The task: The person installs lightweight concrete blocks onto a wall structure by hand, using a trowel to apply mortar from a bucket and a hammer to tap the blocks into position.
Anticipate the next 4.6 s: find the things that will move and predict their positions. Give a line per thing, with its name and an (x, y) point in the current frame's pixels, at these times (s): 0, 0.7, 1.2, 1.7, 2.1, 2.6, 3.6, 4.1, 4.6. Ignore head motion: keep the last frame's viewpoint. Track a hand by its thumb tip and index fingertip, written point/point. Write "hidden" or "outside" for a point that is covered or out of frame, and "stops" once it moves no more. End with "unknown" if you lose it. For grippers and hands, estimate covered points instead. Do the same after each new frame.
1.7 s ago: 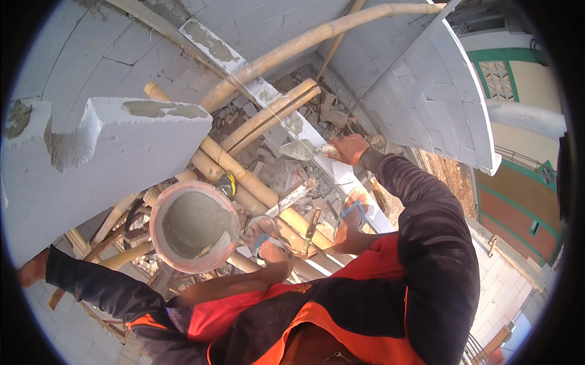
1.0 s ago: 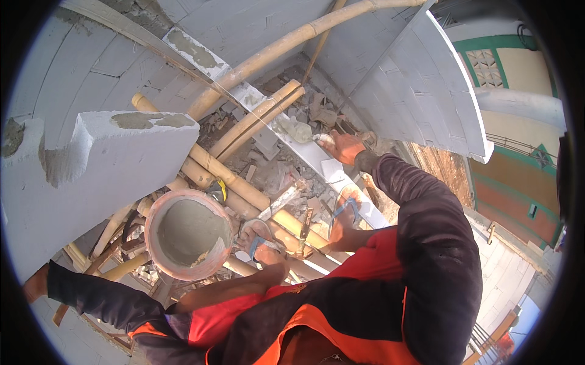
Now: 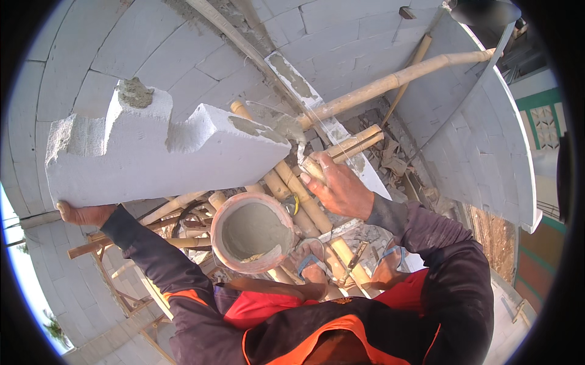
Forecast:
notched white concrete block: (157, 157) (157, 156) (163, 158) (146, 161) (142, 156) (147, 157) hidden (154, 157) (160, 167)
wooden-handled trowel: (298, 146) (293, 151) (306, 150) (246, 112) (207, 104) (204, 96) (280, 243) (293, 234) (328, 71)
right hand: (310, 178)/(314, 161) (294, 176)/(299, 161) (305, 166)/(310, 154) (264, 165)/(267, 140) (222, 163)/(226, 129) (214, 146)/(222, 118) (289, 232)/(291, 226) (321, 227)/(318, 219) (339, 75)/(342, 80)

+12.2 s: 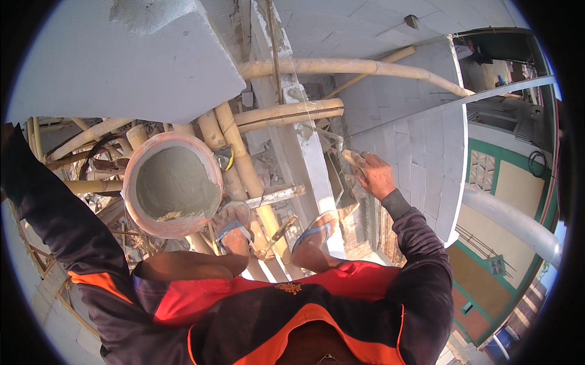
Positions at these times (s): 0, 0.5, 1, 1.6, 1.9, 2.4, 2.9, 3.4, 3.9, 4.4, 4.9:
notched white concrete block: hidden hidden hidden (79, 56) (74, 52) (65, 51) (56, 45) (85, 63) (87, 67) (91, 54) (89, 50)
wooden-handled trowel: (336, 144) (336, 144) (328, 96) (292, 120) (195, 188) (202, 174) (192, 175) (189, 185) (190, 179) (204, 174) (268, 34)
right hand: (358, 172)/(354, 153) (355, 169)/(356, 151) (350, 124)/(349, 111) (341, 156)/(330, 130) (232, 207)/(228, 190) (233, 198)/(242, 188) (226, 192)/(220, 178) (217, 204)/(216, 199) (222, 202)/(225, 190) (241, 200)/(241, 181) (241, 98)/(262, 87)

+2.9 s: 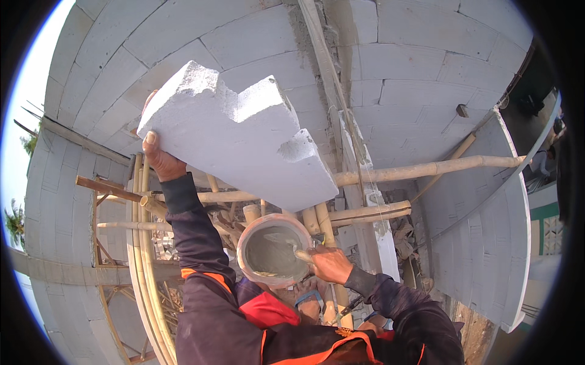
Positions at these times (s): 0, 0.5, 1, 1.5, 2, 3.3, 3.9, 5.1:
notched white concrete block: (236, 139) (232, 150) (230, 152) (234, 144) (235, 142) (283, 147) (315, 181) (345, 160)
wooden-handled trowel: (292, 246) (288, 253) (290, 249) (301, 248) (351, 157) (284, 63) (261, 76) (276, 90)
left hand: (151, 132)/(158, 91) (131, 135)/(142, 111) (129, 133)/(138, 110) (166, 146)/(172, 127) (199, 165)/(193, 143) (243, 155)/(254, 146) (264, 168)/(288, 160) (295, 190)/(334, 185)
right hand: (315, 263)/(312, 253) (305, 271)/(306, 267) (309, 270)/(313, 263) (324, 271)/(327, 259) (335, 198)/(348, 192) (301, 119)/(309, 94) (291, 123)/(297, 95) (327, 119)/(333, 100)

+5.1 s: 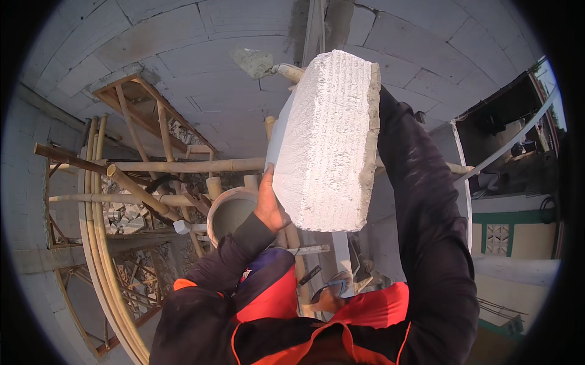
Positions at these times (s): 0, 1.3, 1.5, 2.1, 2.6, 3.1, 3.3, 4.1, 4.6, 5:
notched white concrete block: (322, 141) (283, 72) (271, 85) (268, 147) (275, 147) (281, 146) (274, 102) (273, 93) (267, 93) (275, 102)
wooden-handled trowel: (270, 68) hidden hidden (323, 186) (263, 231) (262, 239) (301, 198) (335, 97) (331, 94) (311, 86)
left hand: (272, 162)/(308, 161) (337, 141)/(311, 98) (300, 121)/(253, 70) (289, 87)/(241, 28) unknown
right hand: (314, 104)/(318, 88) (286, 62)/(290, 63) (280, 56)/(282, 61) (355, 202)/(360, 192) (279, 240)/(279, 238) (290, 243)/(289, 246) (337, 213)/(324, 209) (360, 134)/(373, 113) (362, 145)/(373, 119) (381, 95)/(362, 122)

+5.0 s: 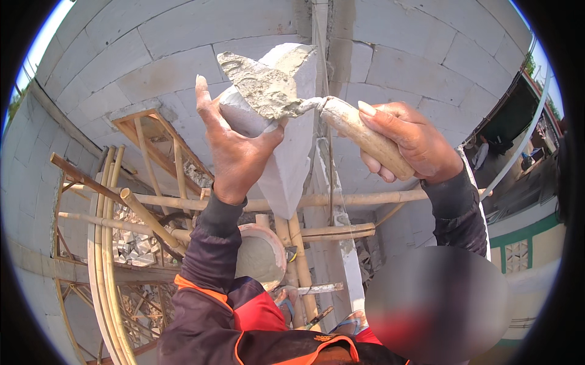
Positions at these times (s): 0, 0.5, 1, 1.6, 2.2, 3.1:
notched white concrete block: (282, 132) (278, 114) (270, 124) (271, 150) (280, 123) (307, 86)
wooden-handled trowel: (306, 104) (350, 79) (331, 137) (262, 273) (279, 271) (279, 271)
left hand: (283, 124)/(202, 77) (271, 128)/(194, 83) (265, 126)/(189, 85) (259, 115)/(180, 84) (280, 103)/(200, 74) outside
right hand: (373, 114)/(361, 144) (356, 125)/(367, 106) (352, 183)/(359, 162) (273, 291)/(270, 286) (244, 173)/(290, 151) (274, 146)/(346, 109)

